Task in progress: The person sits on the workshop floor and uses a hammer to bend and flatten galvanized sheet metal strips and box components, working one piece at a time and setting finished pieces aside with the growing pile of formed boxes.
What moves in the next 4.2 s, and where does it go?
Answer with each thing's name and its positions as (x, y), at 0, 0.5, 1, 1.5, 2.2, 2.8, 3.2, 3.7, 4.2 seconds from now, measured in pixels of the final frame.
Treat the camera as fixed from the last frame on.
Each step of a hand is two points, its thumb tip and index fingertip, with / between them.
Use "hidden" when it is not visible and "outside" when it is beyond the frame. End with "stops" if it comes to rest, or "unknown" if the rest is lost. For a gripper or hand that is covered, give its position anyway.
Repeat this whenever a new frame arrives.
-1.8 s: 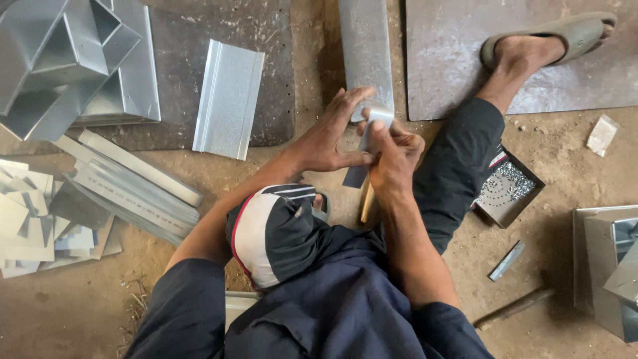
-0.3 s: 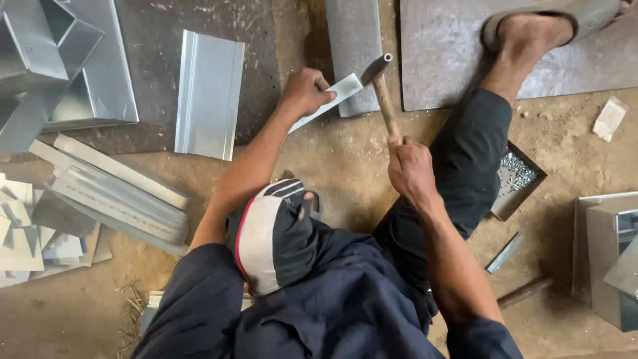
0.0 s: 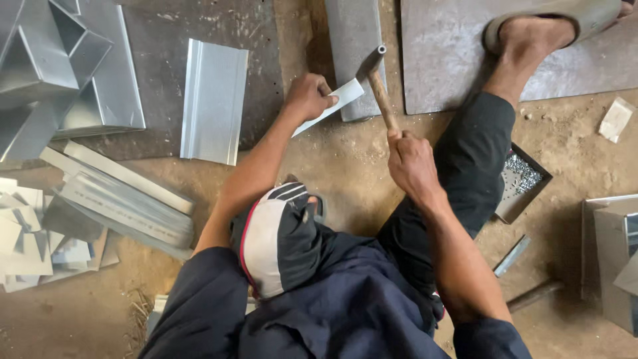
wooden-handled hammer: (383, 102) (381, 104) (402, 108) (384, 155) (386, 154) (391, 158) (379, 158) (386, 157) (385, 161)
galvanized metal strip: (330, 106) (330, 106) (332, 99) (221, 90) (211, 94) (226, 92) stops
galvanized metal strip: (130, 177) (130, 177) (130, 177) (130, 177) (130, 177) (130, 181) (178, 206) (324, 166) (307, 122)
left hand: (336, 103)/(327, 97) (337, 100)/(326, 94) (333, 100)/(323, 93) (215, 84)/(210, 72) (224, 89)/(210, 75) (169, 198)/(165, 187) (208, 181)/(199, 171) (316, 183)/(321, 153) (332, 123)/(325, 92)
right hand: (388, 137)/(394, 156) (387, 135)/(393, 153) (402, 135)/(400, 158) (366, 179)/(375, 191) (371, 182)/(377, 192) (379, 182)/(387, 189) (371, 182)/(379, 165) (363, 156)/(360, 155) (375, 168)/(375, 171)

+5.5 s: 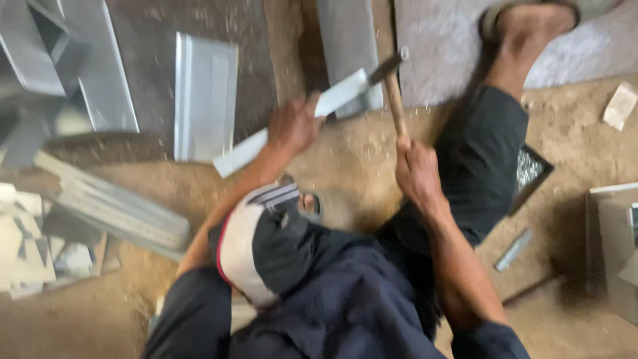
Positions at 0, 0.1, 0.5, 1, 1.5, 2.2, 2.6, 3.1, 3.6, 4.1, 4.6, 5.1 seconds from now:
wooden-handled hammer: (396, 105) (399, 115) (386, 155) (373, 153) (373, 153) (373, 153) (373, 153) (391, 153) (399, 98) (380, 96) (384, 111) (381, 151)
galvanized metal strip: (294, 122) (295, 122) (221, 89) (197, 102) (263, 82) (352, 125) (321, 118) (320, 106) (323, 105) (324, 104) (314, 103) (190, 80)
left hand: (322, 119)/(318, 97) (324, 116)/(320, 97) (233, 94)/(218, 79) (200, 99)/(189, 75) (260, 58)/(240, 24) (357, 164)/(356, 104) (334, 106)/(334, 89) (327, 101)/(324, 94) (332, 97)/(325, 90) (333, 99)/(326, 93) (332, 97)/(325, 89) (191, 73)/(182, 66)
right hand: (399, 143)/(402, 160) (398, 144)/(400, 156) (386, 172)/(385, 192) (381, 177)/(395, 161) (278, 142)/(273, 137) (357, 131)/(358, 129) (372, 144)/(382, 151) (390, 177)/(393, 192) (400, 135)/(399, 149) (389, 130)/(393, 145) (393, 139)/(393, 154) (385, 162)/(386, 177)

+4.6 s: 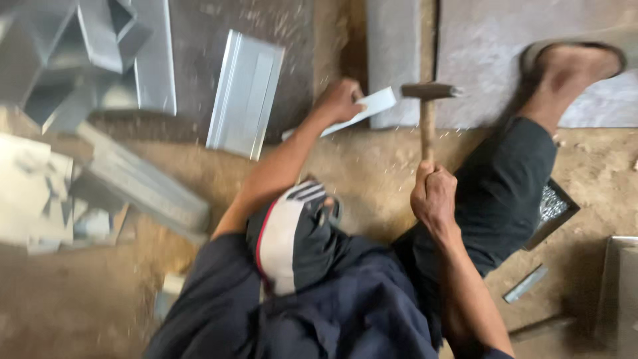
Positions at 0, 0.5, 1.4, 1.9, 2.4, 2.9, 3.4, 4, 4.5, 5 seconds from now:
wooden-handled hammer: (428, 130) (415, 168) (397, 168) (380, 184) (380, 184) (380, 184) (380, 184) (380, 184) (418, 174) (434, 120)
galvanized metal strip: (349, 112) (237, 73) (237, 86) (258, 86) stops
galvanized metal strip: hidden hidden hidden (148, 208) (157, 206) (63, 250) (293, 96) (367, 39) (352, 112) (325, 122)
left hand: (367, 108)/(361, 100) (237, 67)/(229, 59) (237, 72)/(226, 56) (168, 215)/(153, 215) (206, 233)/(201, 239) (45, 294)/(40, 302) (292, 89)/(276, 36) (358, 51)/(360, 52) (369, 108)/(374, 106) (355, 110)/(356, 110)
right hand: (424, 158)/(421, 172) (410, 179)/(409, 194) (398, 187)/(402, 197) (424, 188)/(436, 174) (417, 189)/(420, 181) (412, 184)/(416, 179) (295, 151)/(303, 134) (387, 161)/(400, 165) (416, 177)/(410, 187) (436, 149)/(433, 171)

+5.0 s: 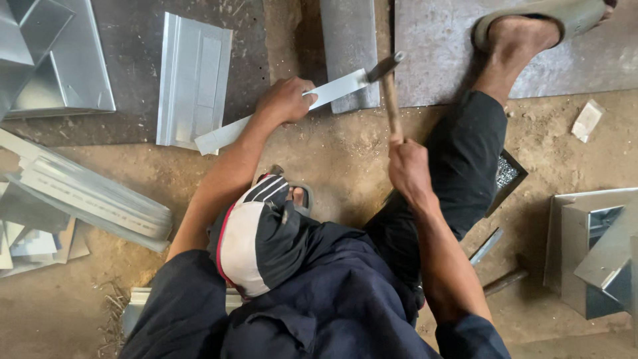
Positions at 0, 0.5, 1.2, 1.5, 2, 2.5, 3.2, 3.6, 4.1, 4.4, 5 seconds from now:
wooden-handled hammer: (391, 108) (387, 103) (405, 103) (395, 101) (363, 163) (375, 136) (375, 136) (358, 162) (422, 114) (400, 98) (385, 94)
galvanized metal strip: (284, 112) (284, 110) (284, 110) (285, 108) (306, 66) (368, 71) (369, 130) (307, 113) (312, 107) (315, 103) (317, 100)
left hand: (314, 97)/(314, 96) (314, 97)/(312, 97) (314, 97)/(313, 96) (316, 97)/(314, 95) (305, 46)/(309, 45) (354, 162)/(358, 82) (363, 159)/(367, 89) (331, 97)/(324, 97) (327, 99)/(321, 87) stops
right hand: (395, 133)/(394, 155) (390, 134)/(393, 156) (399, 138)/(398, 155) (394, 128)/(396, 145) (355, 175)/(367, 178) (347, 135)/(341, 131) (389, 119)/(374, 113) (356, 171)/(361, 183) (402, 154)/(393, 168) (392, 136)/(388, 156) (384, 136)/(386, 151)

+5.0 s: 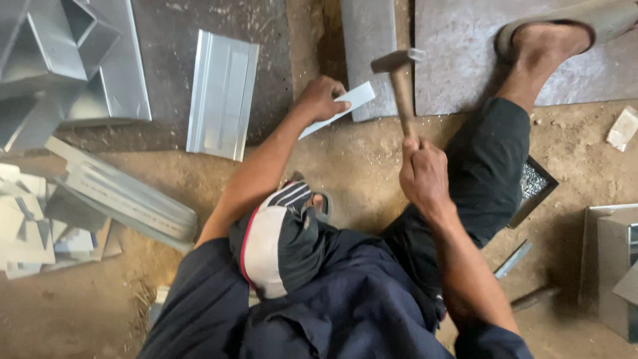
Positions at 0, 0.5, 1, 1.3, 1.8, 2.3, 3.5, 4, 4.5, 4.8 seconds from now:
wooden-handled hammer: (404, 102) (404, 113) (404, 156) (410, 162) (403, 159) (391, 168) stops
galvanized metal strip: (337, 109) (340, 105) (229, 85) (225, 84) (230, 89) (236, 79) stops
galvanized metal strip: hidden hidden hidden hidden hidden hidden (135, 216) (77, 238) outside (106, 201)
galvanized metal strip: hidden hidden hidden hidden hidden hidden hidden (103, 223) (124, 237) (124, 237)
left hand: (348, 107)/(344, 97) (351, 105)/(347, 96) (234, 75)/(229, 66) (219, 74)/(214, 63) (233, 82)/(223, 76) (150, 203)/(136, 205) (160, 224)/(135, 231) (101, 274)/(59, 273) outside (49, 269)/(43, 235)
right hand: (403, 143)/(405, 158) (403, 153)/(403, 167) (412, 166)/(393, 187) (404, 170)/(400, 183) (384, 175)/(384, 184) (407, 175)/(413, 166) (383, 176)/(384, 178) (381, 182)/(384, 182) (370, 173)/(372, 173) (303, 174)/(301, 145)

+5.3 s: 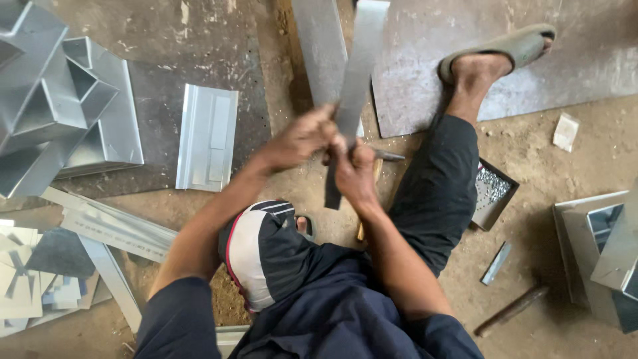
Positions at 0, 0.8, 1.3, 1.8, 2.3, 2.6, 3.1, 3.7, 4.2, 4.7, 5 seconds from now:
wooden-handled hammer: (378, 172) (391, 168) (384, 132) (369, 125) (368, 143) (391, 156) (375, 178) (362, 175) stops
galvanized metal strip: (352, 95) (281, 157) (278, 158) (278, 158) (279, 156) (270, 133) (201, 144) (210, 136) (324, 106) (347, 142) (345, 132)
left hand: (328, 121)/(340, 99) (298, 148)/(306, 128) (299, 150)/(305, 137) (298, 151)/(302, 138) (297, 149)/(302, 136) (262, 142)/(261, 133) (203, 141)/(195, 130) (211, 125)/(205, 118) (327, 177)/(308, 105) (350, 170)/(349, 124) (342, 158)/(334, 111)
right hand: (334, 140)/(330, 144) (389, 193)/(387, 206) (381, 162)/(381, 170) (372, 153)/(376, 168) (370, 168)/(373, 179) (385, 177)/(384, 198) (364, 203)/(372, 204) (297, 190)/(296, 172) (320, 165)/(317, 163) (348, 150)/(343, 145) (354, 117)/(345, 119)

